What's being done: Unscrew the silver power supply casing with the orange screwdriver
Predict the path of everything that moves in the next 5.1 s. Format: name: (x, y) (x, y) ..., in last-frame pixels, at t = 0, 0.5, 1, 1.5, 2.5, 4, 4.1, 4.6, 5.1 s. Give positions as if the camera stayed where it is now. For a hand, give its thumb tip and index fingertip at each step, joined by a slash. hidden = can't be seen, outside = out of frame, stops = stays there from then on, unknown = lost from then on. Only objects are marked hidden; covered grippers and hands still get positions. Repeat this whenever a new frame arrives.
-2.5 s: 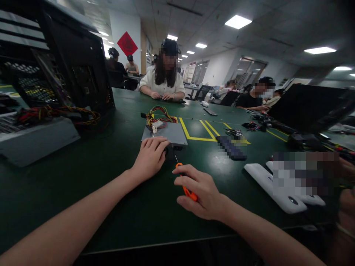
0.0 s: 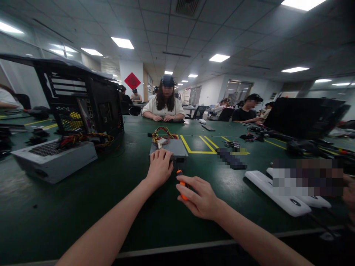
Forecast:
right hand: (182, 198)/(178, 190) (185, 193)/(182, 191) (189, 186)/(185, 183) (188, 187)/(183, 184) (184, 190)/(180, 189) (181, 188)/(178, 182) (180, 186)/(181, 178) (180, 191)/(180, 182) (187, 191)/(182, 181)

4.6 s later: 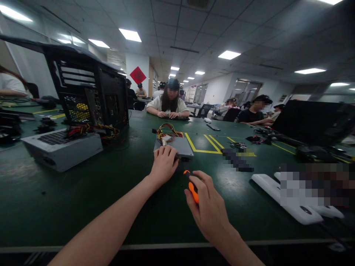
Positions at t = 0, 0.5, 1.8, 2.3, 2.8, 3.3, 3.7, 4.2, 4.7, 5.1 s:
orange and black screwdriver: (190, 182) (194, 181) (192, 172) (192, 173) (190, 182) (188, 186) (189, 185) (192, 183) stops
right hand: (189, 190)/(189, 180) (196, 190)/(191, 179) (192, 180)/(189, 173) (190, 180)/(190, 176) (189, 191)/(188, 184) (188, 198)/(180, 196) (191, 198)/(185, 185) (193, 195)/(190, 185) stops

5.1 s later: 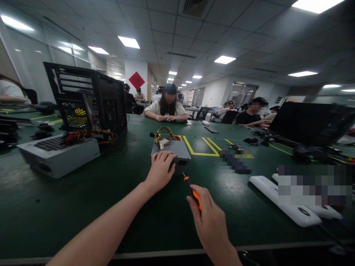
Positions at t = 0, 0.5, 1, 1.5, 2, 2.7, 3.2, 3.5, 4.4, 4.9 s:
left hand: (173, 164)/(178, 158) (174, 166)/(180, 163) (181, 170)/(184, 168) (179, 169)/(184, 161) (172, 164)/(177, 157) (173, 164)/(177, 157) stops
right hand: (191, 198)/(189, 187) (191, 199)/(189, 188) (194, 199)/(190, 187) (188, 200)/(182, 189) (191, 198)/(186, 199) (189, 206)/(182, 197) (186, 210)/(184, 195) (188, 208)/(186, 195) (184, 210)/(178, 202) (184, 212)/(181, 198)

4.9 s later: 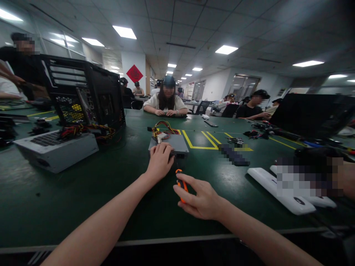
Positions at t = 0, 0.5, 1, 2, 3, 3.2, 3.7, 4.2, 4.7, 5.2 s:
orange and black screwdriver: (181, 181) (179, 184) (181, 181) (184, 179) (188, 176) (186, 180) (190, 175) (190, 174) (192, 171) (196, 169)
right hand: (179, 202)/(176, 189) (180, 206)/(175, 192) (182, 199)/(177, 187) (184, 195)/(179, 186) (188, 192)/(184, 180) (184, 193)/(183, 183) (188, 187)/(189, 180) (187, 183)/(189, 179) (190, 180)/(191, 175) (198, 176)/(198, 169)

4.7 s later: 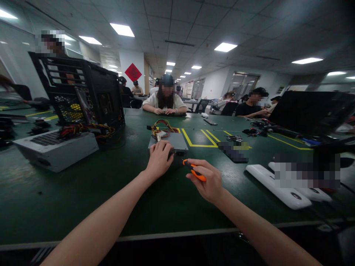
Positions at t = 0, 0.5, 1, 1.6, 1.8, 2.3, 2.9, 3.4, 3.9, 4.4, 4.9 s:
orange and black screwdriver: (191, 168) (195, 166) (189, 169) (188, 170) (188, 170) (190, 169) (191, 167) (188, 170) (186, 174) (184, 176) (187, 171)
right hand: (189, 177)/(190, 172) (197, 173)/(197, 166) (187, 184)/(186, 179) (191, 182)/(189, 174) (186, 182)/(189, 174) (190, 180)/(189, 173) (194, 174)/(194, 165) (189, 178)/(188, 171) (185, 185)/(184, 179) (183, 187)/(180, 182) (184, 182)/(185, 178)

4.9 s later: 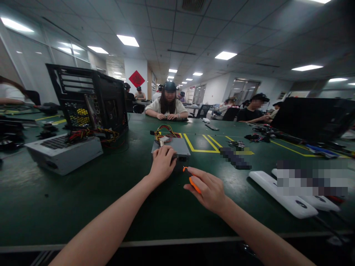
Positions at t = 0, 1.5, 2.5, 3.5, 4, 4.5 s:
orange and black screwdriver: (190, 176) (188, 177) (189, 175) (184, 175) (178, 181) (182, 181)
left hand: (175, 159)/(176, 154) (174, 159)/(175, 154) (175, 159)/(176, 154) (174, 158)/(175, 154) (168, 157)/(169, 153) (168, 157)/(170, 155)
right hand: (187, 187)/(188, 183) (186, 190)/(185, 185) (190, 186)/(186, 183) (176, 185)/(178, 183) (173, 197)/(172, 188) (179, 186)/(179, 179)

